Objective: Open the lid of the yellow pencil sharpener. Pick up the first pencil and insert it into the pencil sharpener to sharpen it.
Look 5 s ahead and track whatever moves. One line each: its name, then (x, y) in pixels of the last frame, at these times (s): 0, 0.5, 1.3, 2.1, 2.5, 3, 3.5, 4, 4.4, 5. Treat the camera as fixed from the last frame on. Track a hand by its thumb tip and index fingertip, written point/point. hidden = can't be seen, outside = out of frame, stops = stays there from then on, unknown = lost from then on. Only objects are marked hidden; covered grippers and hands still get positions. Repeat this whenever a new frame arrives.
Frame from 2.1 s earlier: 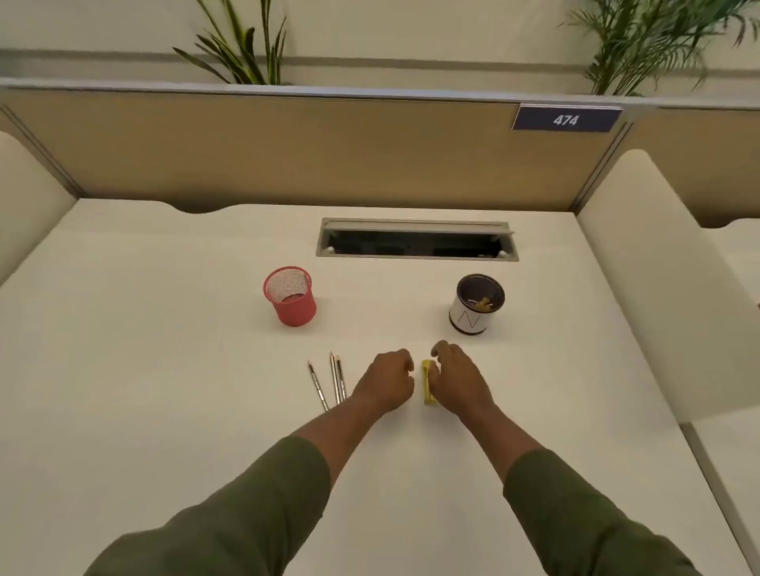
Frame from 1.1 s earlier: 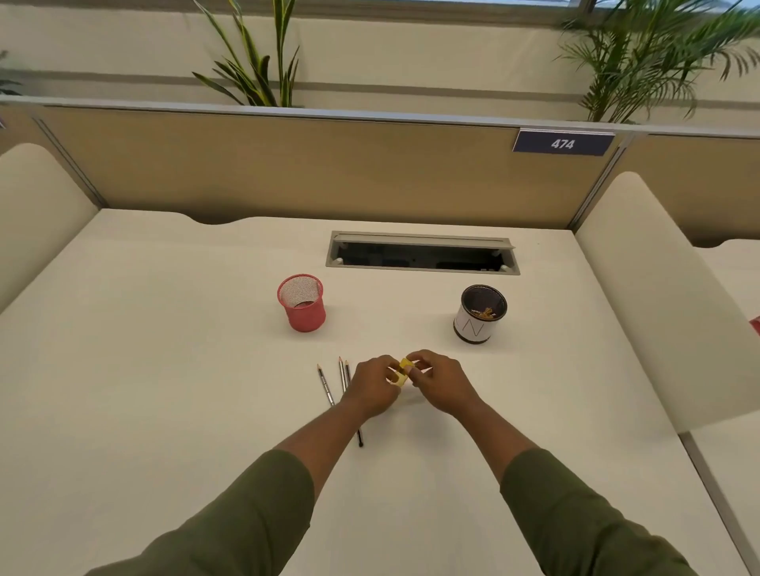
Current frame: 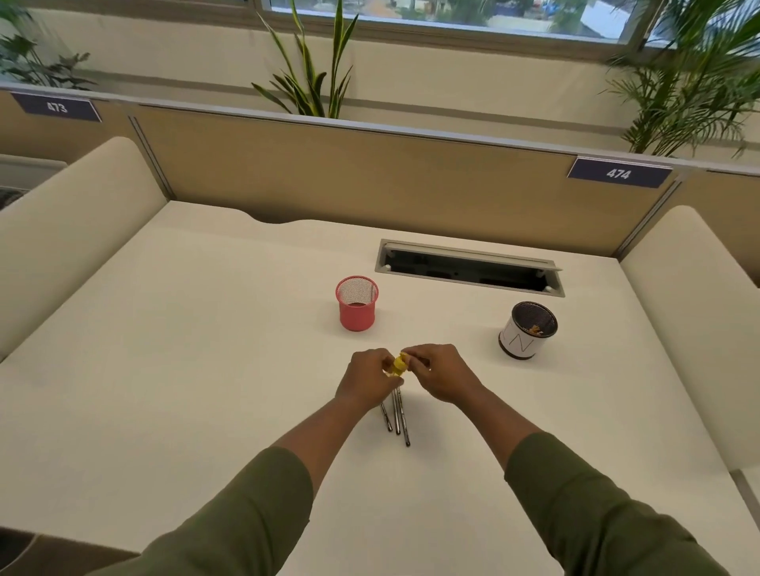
yellow pencil sharpener: (398, 365) (371, 367) (365, 363) (413, 366) (415, 367) (415, 367) (411, 361) (411, 360) (404, 353) (401, 354)
silver and black pencil: (403, 413) (403, 413) (424, 388) (453, 374) (458, 374) (455, 382) (458, 370) (458, 381) (453, 364) (446, 376)
left hand: (403, 381)/(395, 369) (372, 382)/(368, 370) (366, 379)/(363, 365) (412, 380)/(413, 361) (404, 382)/(406, 362) (394, 376)/(407, 364) (391, 372)/(402, 363) (388, 363)/(404, 356) (386, 363)/(396, 351) (381, 357)/(391, 350)
right hand: (409, 358)/(401, 357) (405, 363)/(402, 364) (420, 378)/(415, 375) (453, 375)/(450, 377) (463, 375)/(460, 370) (455, 378)/(457, 396) (463, 376)/(467, 374) (457, 374)/(459, 397) (459, 371)/(467, 371) (446, 376)/(448, 389)

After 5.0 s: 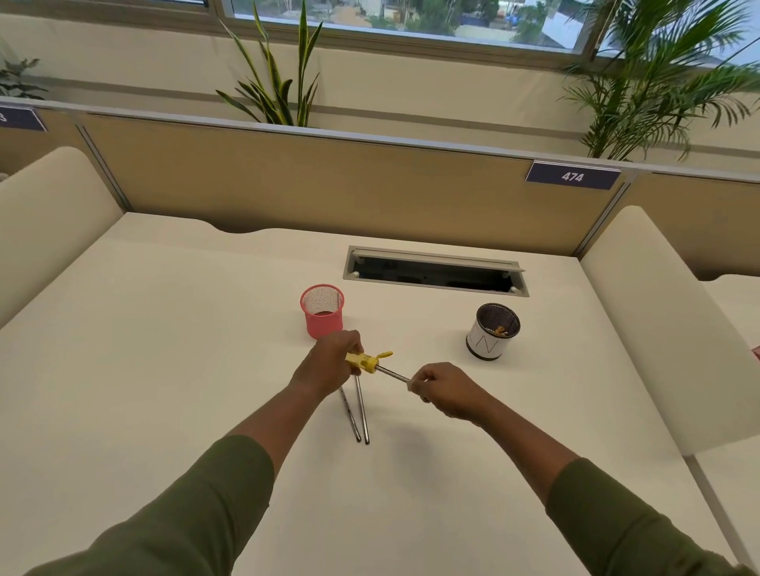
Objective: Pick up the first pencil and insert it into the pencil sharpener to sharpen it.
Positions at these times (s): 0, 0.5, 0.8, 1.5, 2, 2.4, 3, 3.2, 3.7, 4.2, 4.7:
silver and black pencil: (410, 382) (422, 374) (418, 381) (415, 371) (416, 372) (410, 377) (411, 375) (411, 374) (413, 376) (414, 380) (420, 371)
left hand: (347, 366)/(355, 358) (355, 369)/(366, 361) (353, 367)/(369, 360) (349, 361)/(364, 354) (350, 362)/(364, 354) (346, 367)/(361, 362) (346, 370)/(362, 371) (348, 365)/(364, 368) (346, 364)/(360, 363) (347, 363)/(366, 360) (354, 358)/(371, 356)
right hand: (410, 382)/(413, 395) (427, 377)/(435, 381) (421, 373)/(419, 395) (420, 367)/(426, 391) (423, 380)/(429, 378) (414, 372)/(421, 396) (421, 383)/(427, 381) (415, 373)/(423, 390) (420, 386)/(424, 381) (418, 374)/(419, 393) (428, 378)/(437, 378)

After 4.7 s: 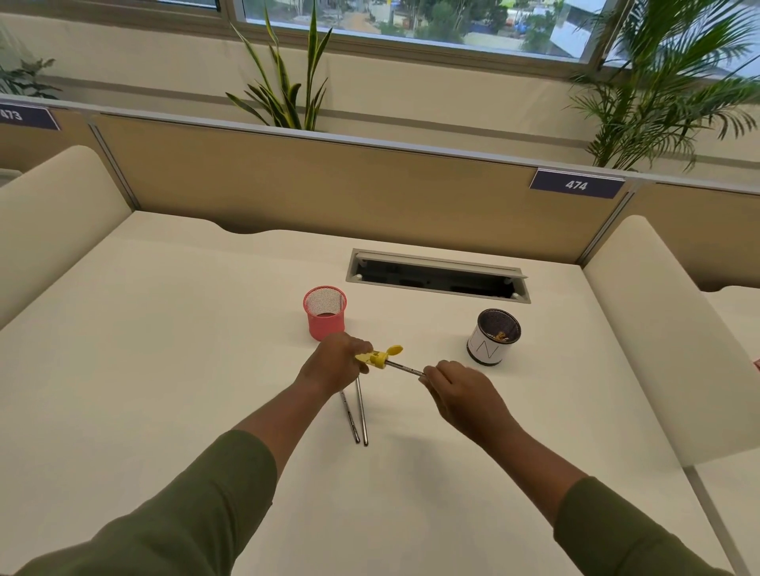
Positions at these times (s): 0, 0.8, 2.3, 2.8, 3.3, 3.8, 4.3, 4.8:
right hand: (427, 382)/(436, 382) (420, 383)/(429, 386) (414, 379)/(417, 381) (416, 371)/(416, 391) (418, 375)/(427, 375) (410, 371)/(406, 395) (414, 376)/(427, 384) (408, 379)/(414, 378)

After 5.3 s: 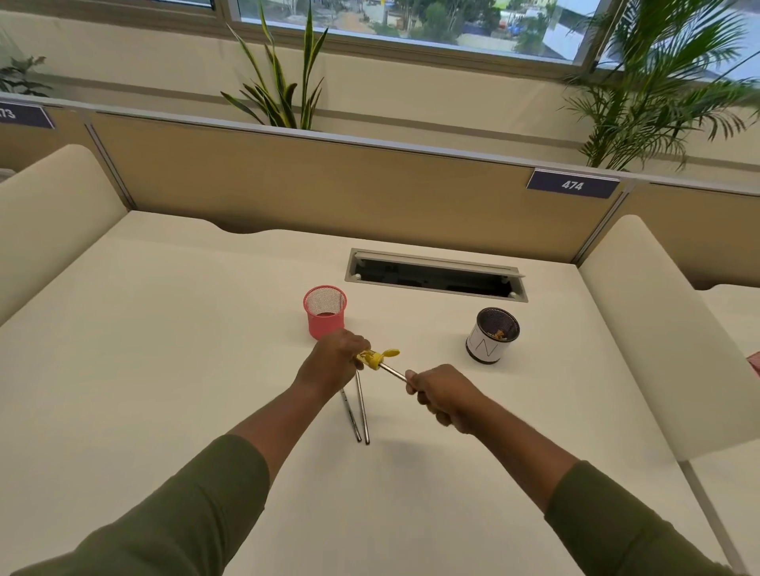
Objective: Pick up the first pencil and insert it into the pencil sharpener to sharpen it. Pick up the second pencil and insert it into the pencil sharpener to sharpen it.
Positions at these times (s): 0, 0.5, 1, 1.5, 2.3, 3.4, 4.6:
yellow pencil sharpener: (372, 359) (372, 359) (366, 351) (369, 350) (341, 352) (340, 352) (390, 361)
silver and black pencil: (407, 381) (407, 384) (406, 378) (413, 382) (416, 398) hidden (418, 413)
silver and black pencil: (362, 407) (362, 407) (362, 407) (362, 407) (362, 407) (381, 389) (435, 368)
left hand: (353, 360)/(367, 358) (356, 361)/(369, 353) (349, 361)/(366, 349) (358, 364)/(372, 348) (337, 372)/(336, 362) (338, 368)/(332, 352) (371, 367)/(383, 355)
right hand: (410, 371)/(412, 394) (411, 389)/(417, 393) (409, 368)/(407, 398) (416, 386)/(411, 396) (419, 406)/(422, 410) (385, 376)/(383, 380) (439, 373)/(446, 370)

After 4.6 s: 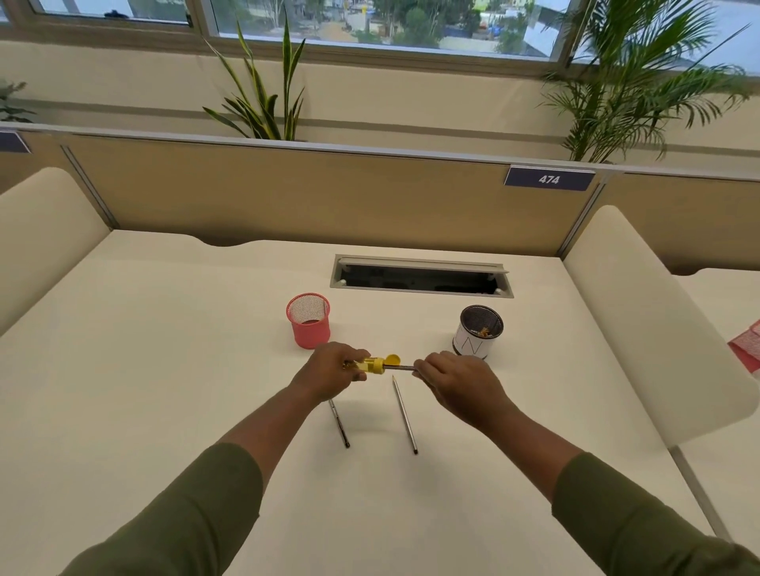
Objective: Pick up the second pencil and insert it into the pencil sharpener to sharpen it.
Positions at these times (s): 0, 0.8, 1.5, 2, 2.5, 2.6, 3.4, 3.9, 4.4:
silver and black pencil: (413, 368) (411, 366) (409, 376) (402, 364) (403, 376) (408, 373) (404, 377) (402, 362) (398, 374)
left hand: (354, 372)/(366, 359) (348, 358)/(364, 351) (343, 361)/(362, 356) (344, 362)/(355, 349) (342, 360)/(359, 355) stops
right hand: (420, 373)/(427, 370) (419, 371)/(426, 369) (411, 367)/(415, 388) (411, 370)/(421, 368) (407, 370)/(410, 393) (409, 371)/(414, 377) (410, 370)/(408, 390) (410, 368)/(422, 368) (403, 366)/(402, 387)

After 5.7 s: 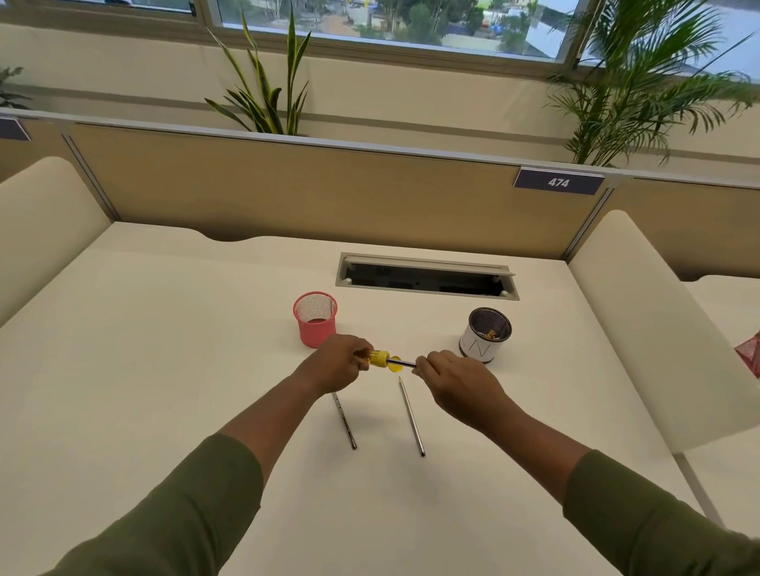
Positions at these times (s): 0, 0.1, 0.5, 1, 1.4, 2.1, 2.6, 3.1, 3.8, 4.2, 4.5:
yellow pencil sharpener: (379, 357) (378, 357) (378, 360) (379, 356) (377, 359) (374, 357) (375, 353) (366, 346) (371, 356) stops
right hand: (422, 373)/(431, 369) (418, 374)/(430, 376) (413, 371)/(412, 390) (412, 367)/(423, 379) (411, 375)/(414, 385) (410, 361)/(415, 386) (416, 363)/(413, 388) (411, 370)/(412, 382) (411, 378)/(410, 385) (416, 374)/(415, 370) (416, 367)/(421, 362)

